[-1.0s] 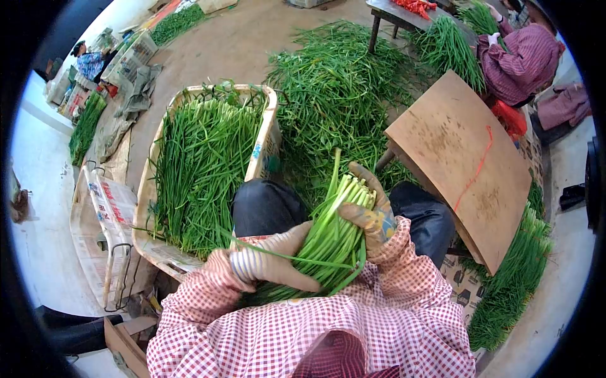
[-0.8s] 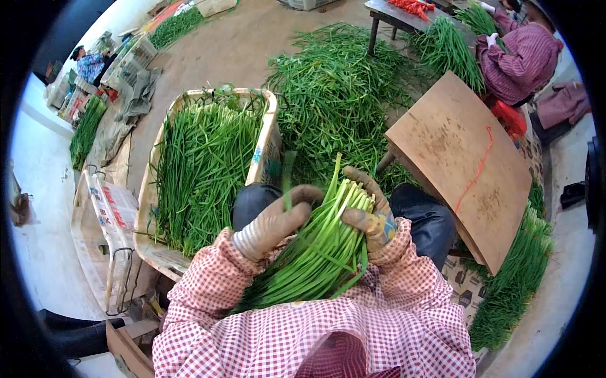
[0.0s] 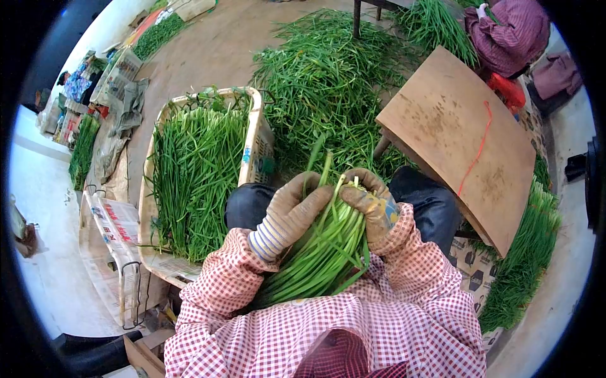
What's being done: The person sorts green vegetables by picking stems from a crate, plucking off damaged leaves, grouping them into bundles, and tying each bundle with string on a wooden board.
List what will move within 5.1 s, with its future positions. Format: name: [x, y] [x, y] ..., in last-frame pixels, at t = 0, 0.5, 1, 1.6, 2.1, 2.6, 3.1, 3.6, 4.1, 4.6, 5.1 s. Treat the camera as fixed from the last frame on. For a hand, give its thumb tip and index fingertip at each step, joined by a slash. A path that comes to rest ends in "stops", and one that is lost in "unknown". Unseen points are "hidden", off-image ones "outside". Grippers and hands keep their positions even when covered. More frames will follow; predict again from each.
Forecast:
bunch of green chives: [320, 250] [326, 262] [355, 239] [306, 98] [279, 129] [280, 157] [337, 116] [451, 31] [388, 53] [349, 119] [303, 111]
left hand: [324, 188]/[327, 186] [338, 222]/[342, 216] [349, 266]/[367, 245] [329, 261]/[333, 254] [227, 190]/[319, 181] [272, 198]/[301, 173] [370, 205]/[381, 155] [477, 129]/[483, 93] [435, 92]/[434, 82] [328, 127]/[364, 100] [321, 129]/[337, 110]
right hand: [348, 189]/[345, 179] [353, 206]/[348, 192] [376, 178]/[378, 164] [318, 28]/[321, 23] [292, 224]/[280, 214] [286, 270]/[273, 259] [396, 171]/[369, 128] [482, 114]/[489, 63] [435, 121]/[439, 76] [422, 136]/[417, 105] [378, 187]/[386, 128]

